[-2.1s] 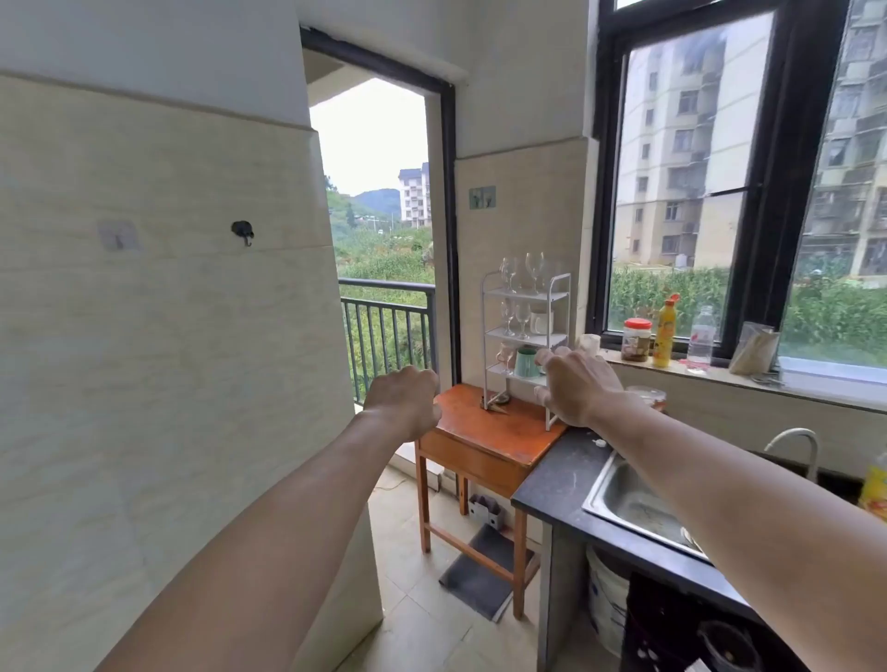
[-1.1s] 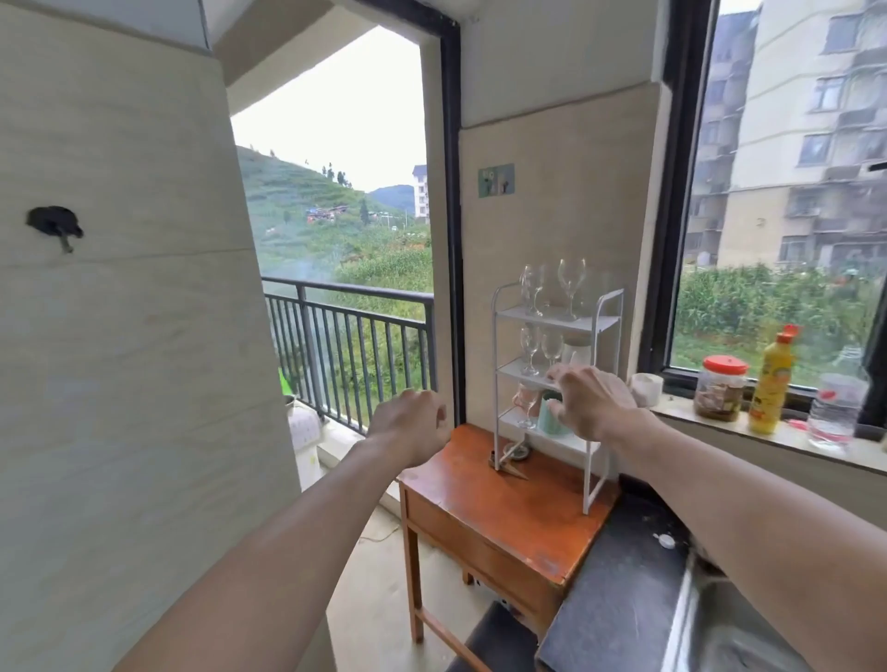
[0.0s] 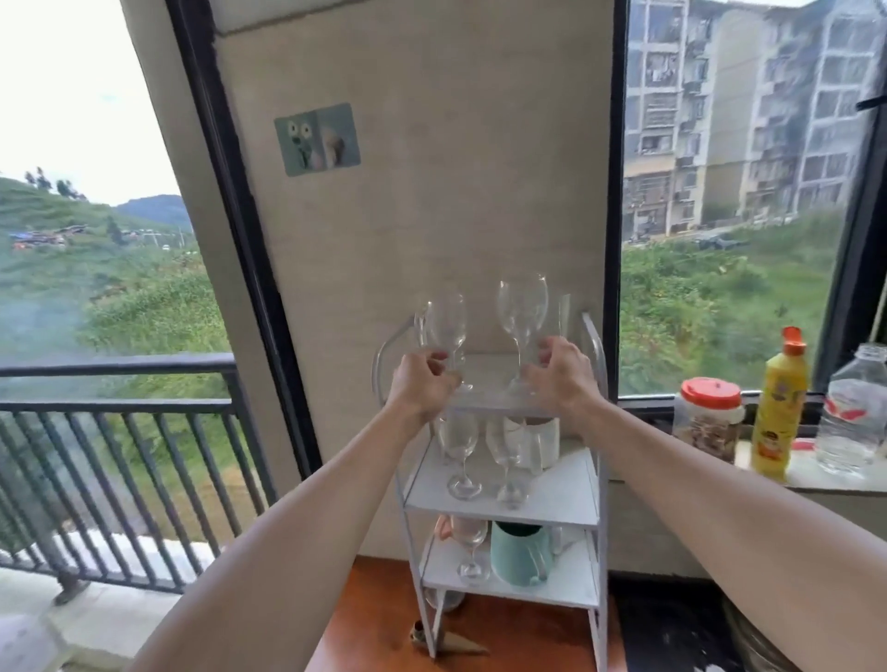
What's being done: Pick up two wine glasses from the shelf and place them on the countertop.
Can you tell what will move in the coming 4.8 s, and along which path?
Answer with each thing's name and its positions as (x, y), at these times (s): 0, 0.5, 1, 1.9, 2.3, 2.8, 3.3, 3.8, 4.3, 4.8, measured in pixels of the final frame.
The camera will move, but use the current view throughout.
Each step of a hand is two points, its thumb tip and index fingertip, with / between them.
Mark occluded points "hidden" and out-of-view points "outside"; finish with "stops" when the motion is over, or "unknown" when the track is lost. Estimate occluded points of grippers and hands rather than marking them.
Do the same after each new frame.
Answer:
large wine glass: (523, 324) (511, 323) (550, 330) hidden hidden hidden hidden hidden hidden hidden
left hand: (458, 377)/(448, 361) (467, 364)/(467, 361) (466, 369)/(472, 367) unknown
right hand: (526, 364)/(537, 346) (506, 352)/(503, 349) (544, 363)/(533, 360) unknown

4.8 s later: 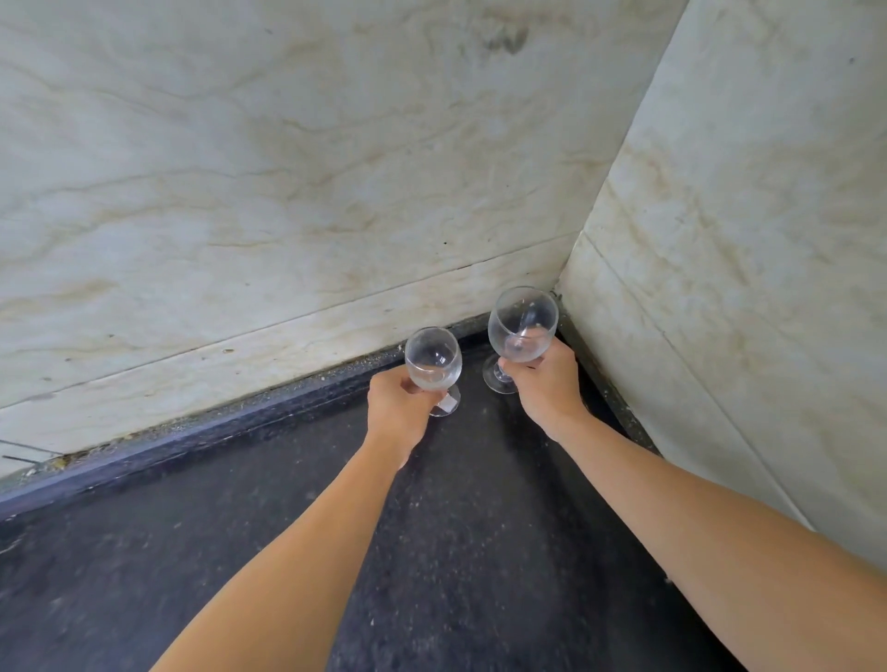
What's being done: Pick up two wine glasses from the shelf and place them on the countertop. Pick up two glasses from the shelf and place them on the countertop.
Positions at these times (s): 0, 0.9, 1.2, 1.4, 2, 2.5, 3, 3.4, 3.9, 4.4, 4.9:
left hand: (441, 398)/(447, 391) outside unknown
right hand: (500, 362)/(505, 343) (336, 531)/(332, 490) outside unknown

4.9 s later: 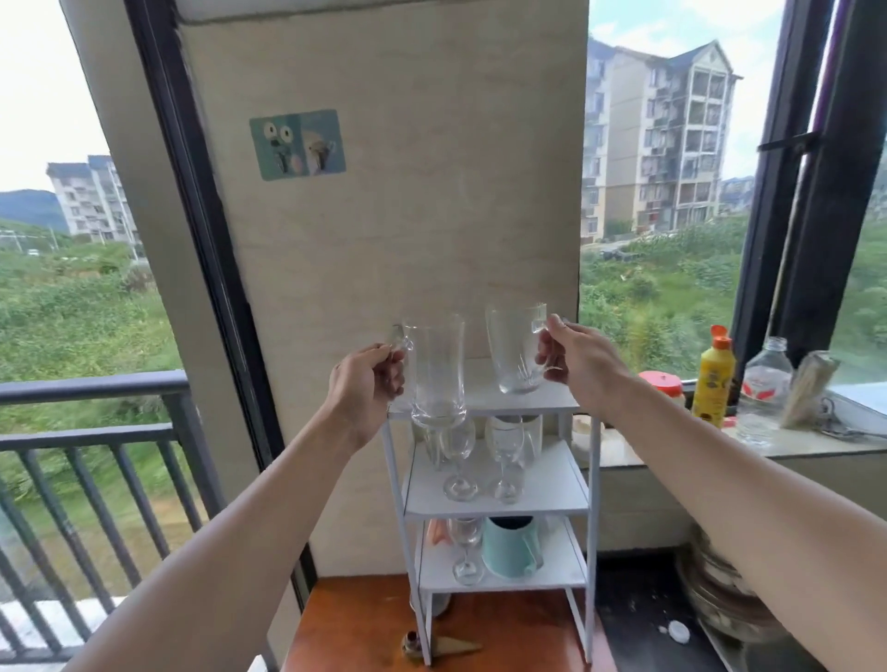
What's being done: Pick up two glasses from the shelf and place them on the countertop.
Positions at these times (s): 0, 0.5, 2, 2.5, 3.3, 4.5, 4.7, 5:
smooth glass mug: (435, 369) (621, 469) hidden hidden hidden hidden hidden hidden
ribbed glass mug: (516, 346) (785, 450) hidden hidden hidden hidden hidden hidden
left hand: (391, 356)/(401, 359) (557, 433)/(571, 440) unknown
right hand: (546, 318)/(537, 338) outside unknown

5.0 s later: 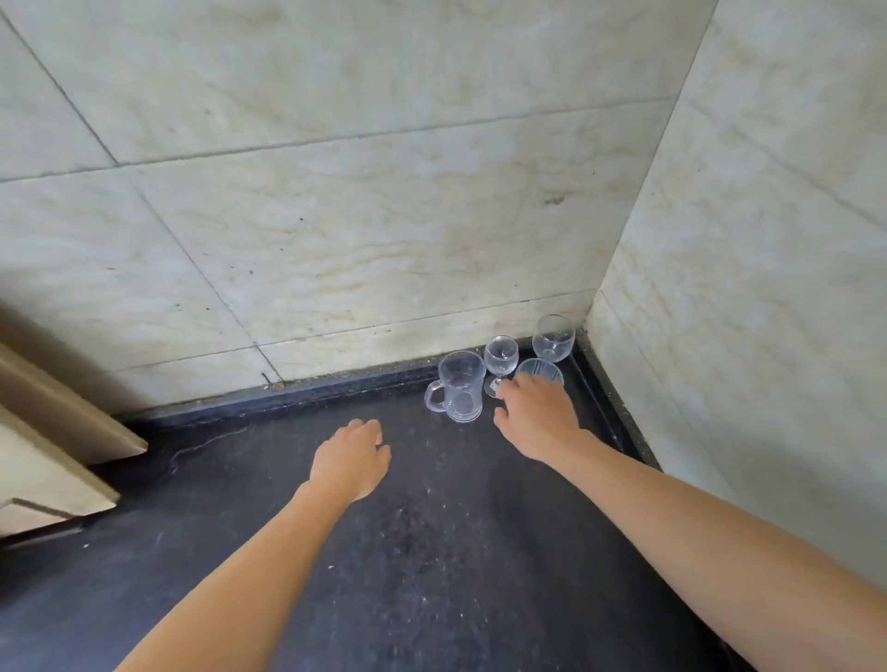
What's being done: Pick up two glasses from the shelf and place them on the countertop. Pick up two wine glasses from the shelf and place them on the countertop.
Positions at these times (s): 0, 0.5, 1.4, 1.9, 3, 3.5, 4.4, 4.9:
left hand: (381, 438)/(375, 438) outside unknown
right hand: (498, 401)/(506, 391) (46, 656)/(71, 635) unknown

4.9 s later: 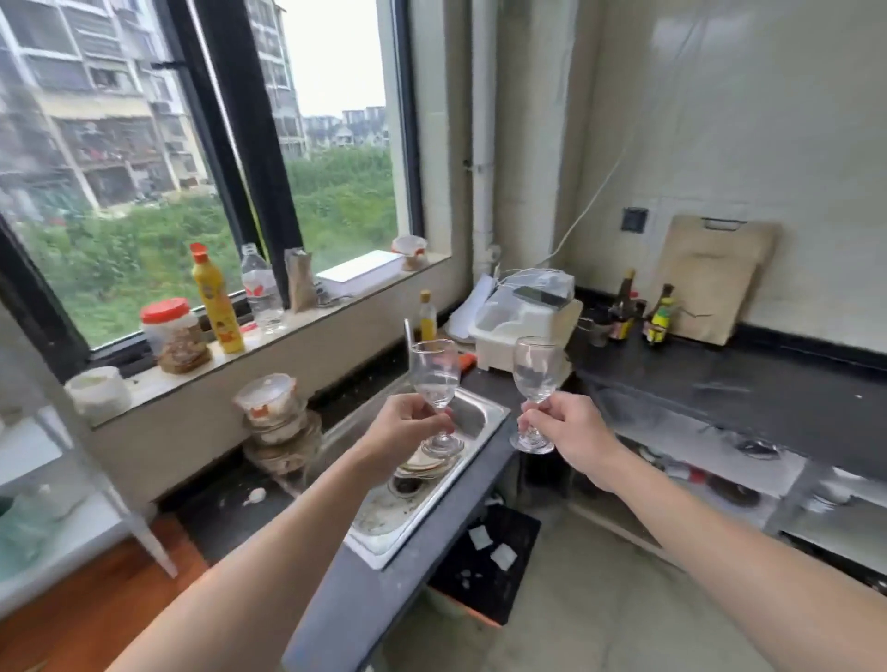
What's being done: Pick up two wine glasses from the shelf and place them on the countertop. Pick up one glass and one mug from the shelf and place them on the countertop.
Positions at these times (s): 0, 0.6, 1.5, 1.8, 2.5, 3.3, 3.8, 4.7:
small wine glass: (437, 391) (798, 354) outside outside outside outside outside hidden
small wine glass: (536, 387) outside outside outside outside outside outside hidden
left hand: (450, 427)/(449, 424) (803, 383)/(801, 388) outside outside outside outside outside (723, 489)/(708, 494)
right hand: (527, 415)/(523, 426) outside/(886, 405) outside outside outside outside outside (722, 416)/(702, 412)

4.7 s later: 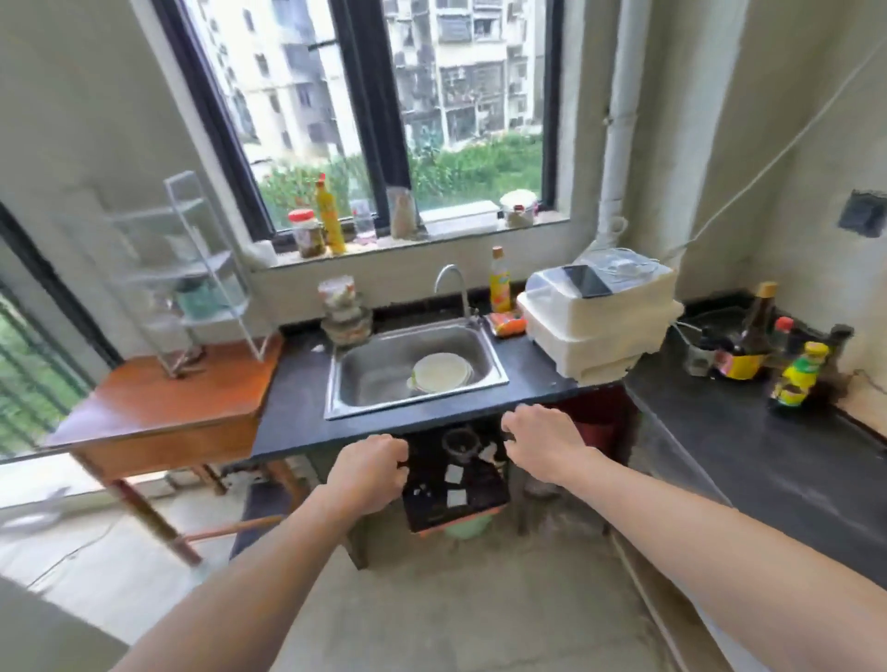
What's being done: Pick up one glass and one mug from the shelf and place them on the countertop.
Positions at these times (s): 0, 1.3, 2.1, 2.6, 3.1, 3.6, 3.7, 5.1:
faceted glass mug: hidden (135, 244) (135, 244) (133, 246) (115, 261) (191, 280) (225, 285) (848, 486)
white ceramic mug: (187, 245) (187, 245) (187, 245) (182, 245) (160, 265) (237, 302) (270, 305) outside
left hand: (405, 465)/(401, 464) (86, 328)/(91, 332) (121, 243)/(128, 247) (125, 243)/(134, 247) (104, 264)/(99, 266) (179, 278)/(165, 282) (213, 284)/(199, 286) (839, 460)/(804, 455)
right hand: (508, 433)/(508, 423) (152, 302)/(157, 295) (177, 243)/(186, 247) (182, 239)/(175, 250) (167, 261)/(157, 273) (249, 291)/(234, 302) (283, 295)/(270, 305) outside

